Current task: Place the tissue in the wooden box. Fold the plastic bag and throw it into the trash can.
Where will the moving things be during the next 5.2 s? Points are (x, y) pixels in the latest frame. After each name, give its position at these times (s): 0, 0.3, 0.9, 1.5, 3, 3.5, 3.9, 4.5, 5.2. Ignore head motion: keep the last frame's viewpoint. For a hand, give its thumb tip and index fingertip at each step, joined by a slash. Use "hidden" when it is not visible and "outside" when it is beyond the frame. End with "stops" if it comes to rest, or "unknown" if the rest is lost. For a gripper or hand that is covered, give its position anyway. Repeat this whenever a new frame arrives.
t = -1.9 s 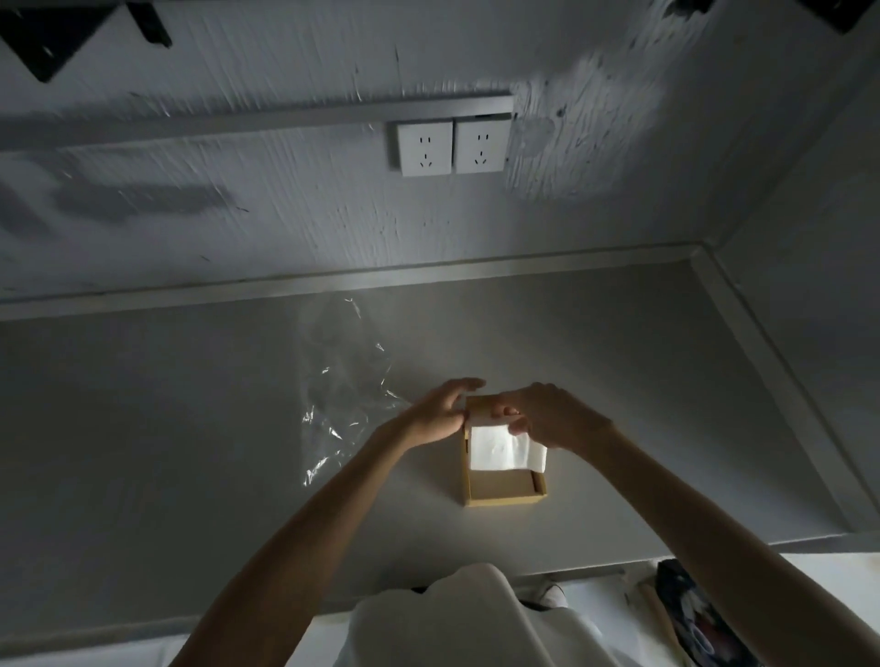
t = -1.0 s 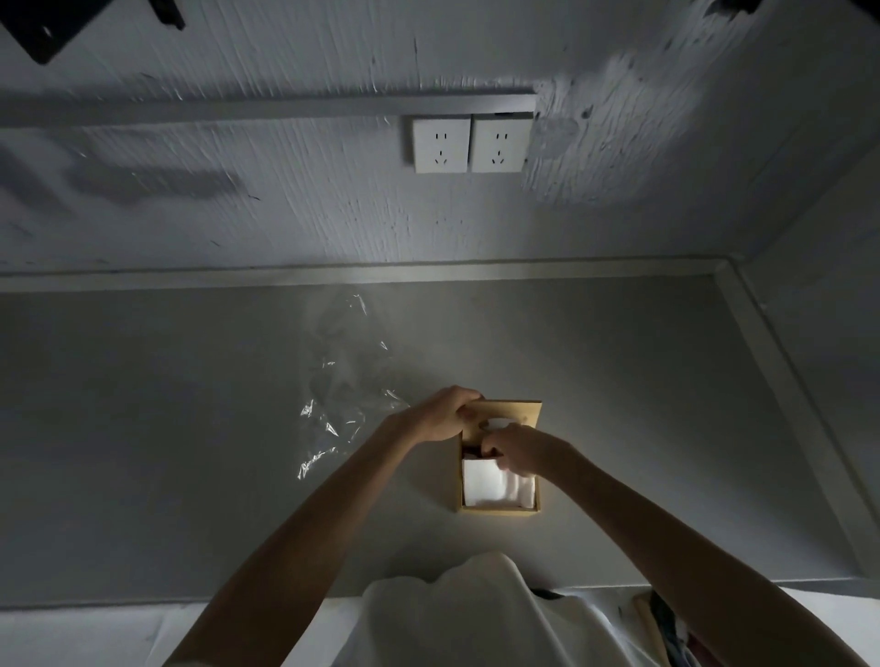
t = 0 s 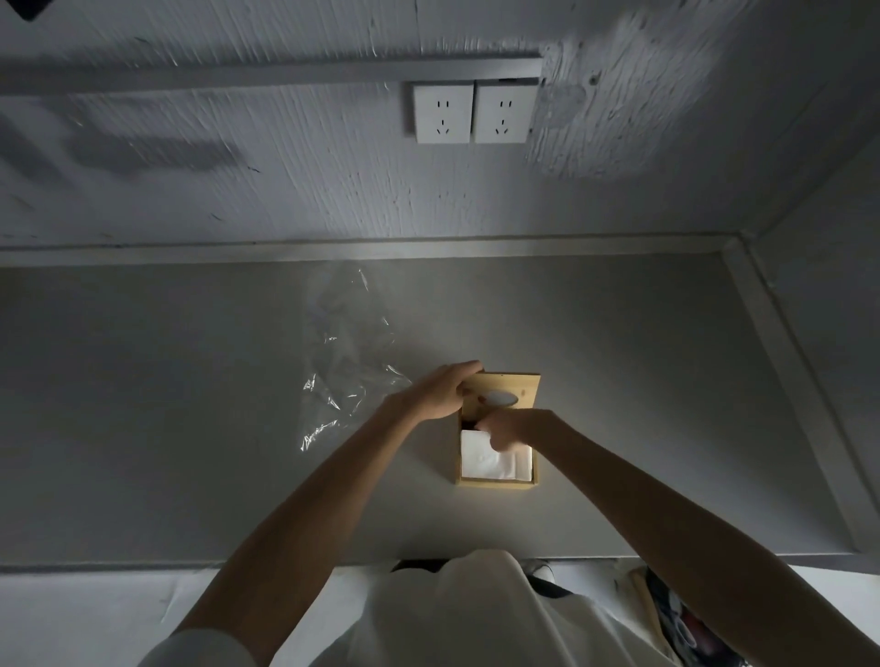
white tissue stack: (495, 457) (492, 458) (489, 460) (498, 456) (509, 486) (509, 486) hidden hidden hidden
wooden tissue box: (498, 439) (495, 441) (494, 441) (497, 436) (498, 446) (494, 460) (490, 458) (489, 340) (491, 345)
left hand: (463, 385)/(471, 388) (465, 384)/(473, 385) (469, 387)/(469, 385) (469, 387)/(481, 379) (460, 417)/(449, 397) (476, 456)/(466, 415) (463, 491)/(471, 469) (460, 362)/(473, 345) (415, 321)/(422, 319)
right hand: (501, 437)/(488, 439) (494, 445)/(488, 438) (499, 441)/(487, 409) (475, 473)/(480, 459) (555, 420)/(546, 408) (530, 456)/(528, 423) (531, 476)/(523, 457) (524, 364)/(509, 345) (491, 332)/(487, 332)

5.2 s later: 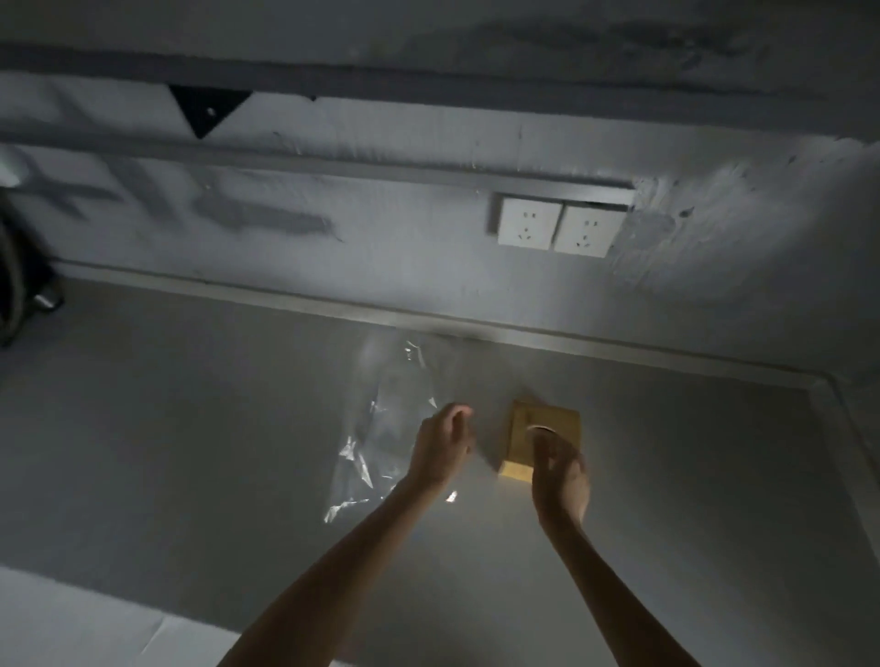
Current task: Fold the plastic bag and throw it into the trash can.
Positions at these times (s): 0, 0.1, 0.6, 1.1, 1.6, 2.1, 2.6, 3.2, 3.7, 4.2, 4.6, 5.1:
clear plastic bag: (392, 426) (392, 426) (392, 434) (440, 429) (652, 570) outside outside outside outside outside outside hidden
left hand: (462, 416)/(468, 413) (385, 415)/(395, 409) (345, 473)/(344, 465) (492, 412)/(506, 394) (700, 554)/(699, 571) outside (870, 457)/outside outside outside outside outside unknown
right hand: (539, 442)/(534, 440) (480, 436)/(478, 442) (421, 463)/(426, 453) (528, 460)/(525, 446) outside/(861, 563) outside outside unknown

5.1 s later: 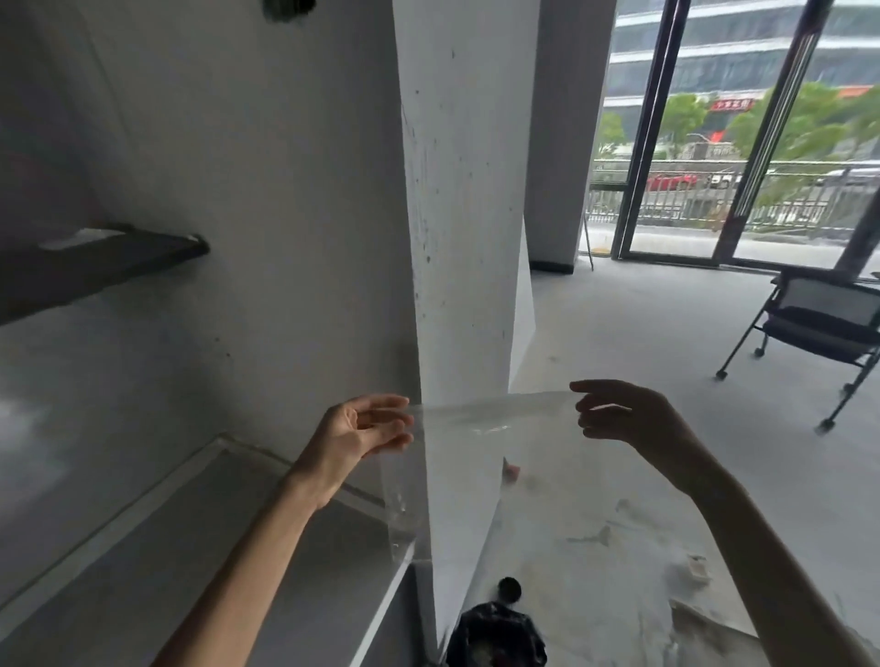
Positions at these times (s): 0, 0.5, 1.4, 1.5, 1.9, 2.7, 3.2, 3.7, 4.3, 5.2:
clear plastic bag: (488, 474) (576, 388) (552, 387) (557, 383) (520, 427) (583, 419) (581, 419) (541, 525) (549, 625) (516, 663)
left hand: (401, 425)/(405, 404) (472, 389)/(452, 329) (451, 346)/(470, 334) (451, 346)/(472, 339) (409, 398)/(450, 371) (538, 378)/(535, 367) (522, 414)/(527, 402) (517, 516)/(510, 487) (534, 616)/(523, 580) (504, 665)/(505, 651)
right hand: (593, 426)/(576, 392) (668, 419)/(688, 347) (659, 393)/(643, 391) (648, 390)/(643, 392) (592, 384)/(570, 381) (631, 424)/(616, 408) (630, 409)/(613, 395) (589, 503)/(578, 480) (581, 629)/(576, 606) outside/(521, 652)

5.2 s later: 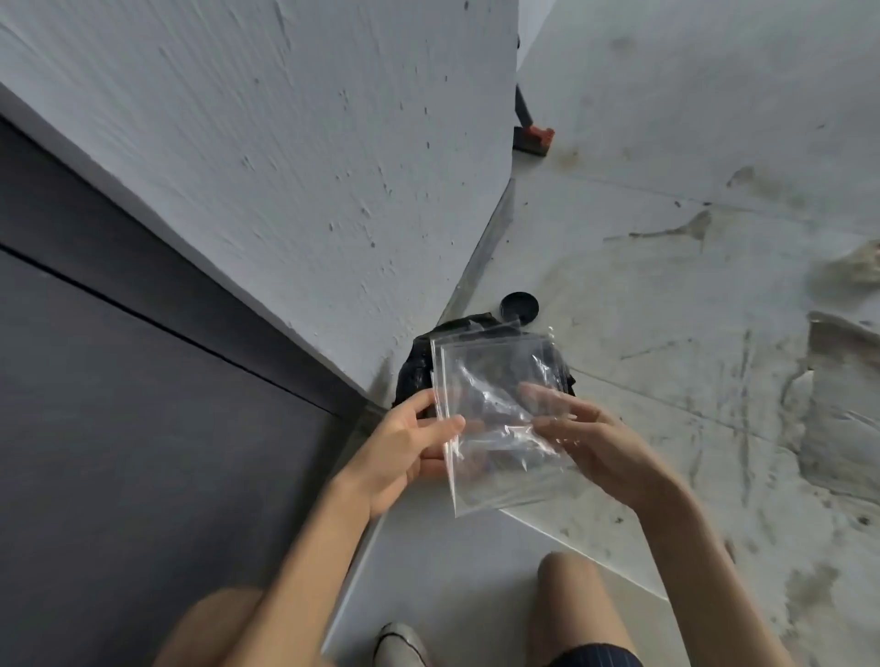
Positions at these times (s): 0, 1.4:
clear plastic bag: (499, 419) (471, 399)
left hand: (467, 425)/(473, 397) (417, 420)/(416, 392)
right hand: (533, 436)/(516, 396) (465, 413)/(472, 398)

